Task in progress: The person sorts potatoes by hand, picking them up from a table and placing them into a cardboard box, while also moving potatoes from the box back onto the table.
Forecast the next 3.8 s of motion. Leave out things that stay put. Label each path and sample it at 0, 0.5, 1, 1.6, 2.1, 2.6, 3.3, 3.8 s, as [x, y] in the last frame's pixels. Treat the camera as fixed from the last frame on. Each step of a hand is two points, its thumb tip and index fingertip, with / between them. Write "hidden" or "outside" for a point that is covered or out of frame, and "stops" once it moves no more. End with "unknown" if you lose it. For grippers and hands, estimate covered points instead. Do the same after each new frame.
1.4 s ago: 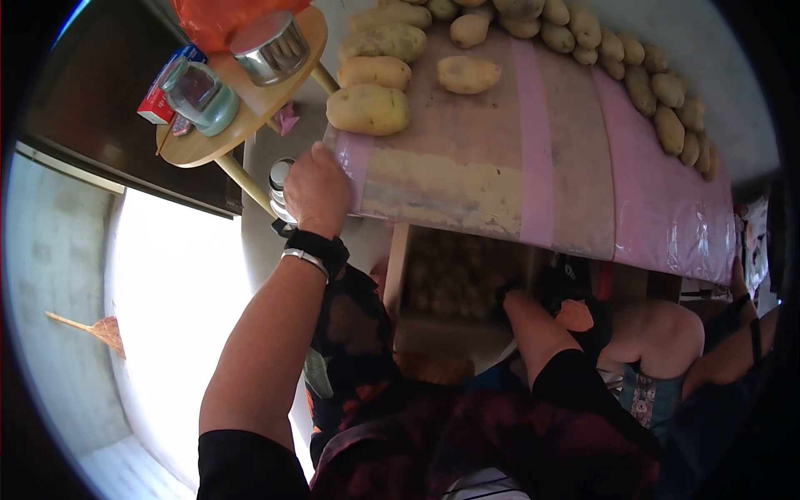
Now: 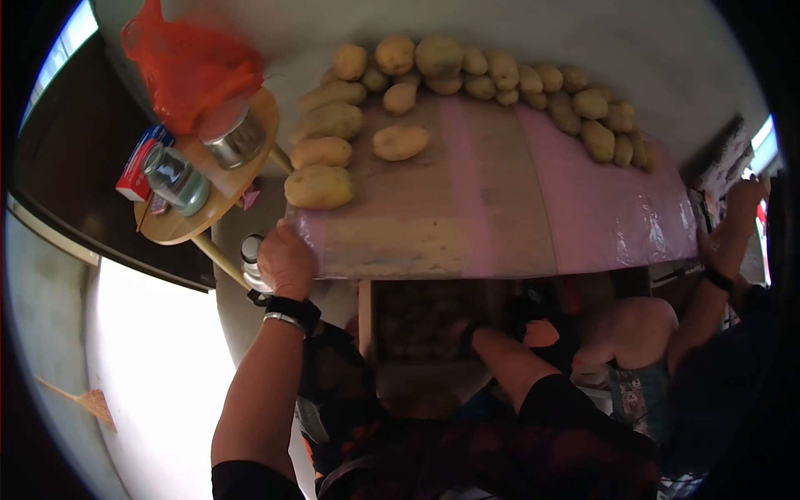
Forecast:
yellow-green oval potato: hidden hidden hidden [481, 265] [422, 101] stops
pale yellow oval potato: hidden hidden hidden [510, 248] [499, 229] [483, 135] [457, 115] [457, 115]
left hand: [282, 220]/[292, 240] [284, 220]/[288, 237] [284, 220]/[288, 238] [281, 220]/[289, 239] [283, 221]/[288, 240] [283, 222]/[288, 239] [294, 234]/[287, 230] [283, 225]/[274, 220]
right hand: [440, 344]/[444, 333] [434, 357]/[440, 345] [434, 358]/[441, 344] [522, 283]/[504, 255] [510, 242]/[497, 228] [525, 188]/[510, 170] [452, 346]/[456, 339] [416, 408]/[417, 403]

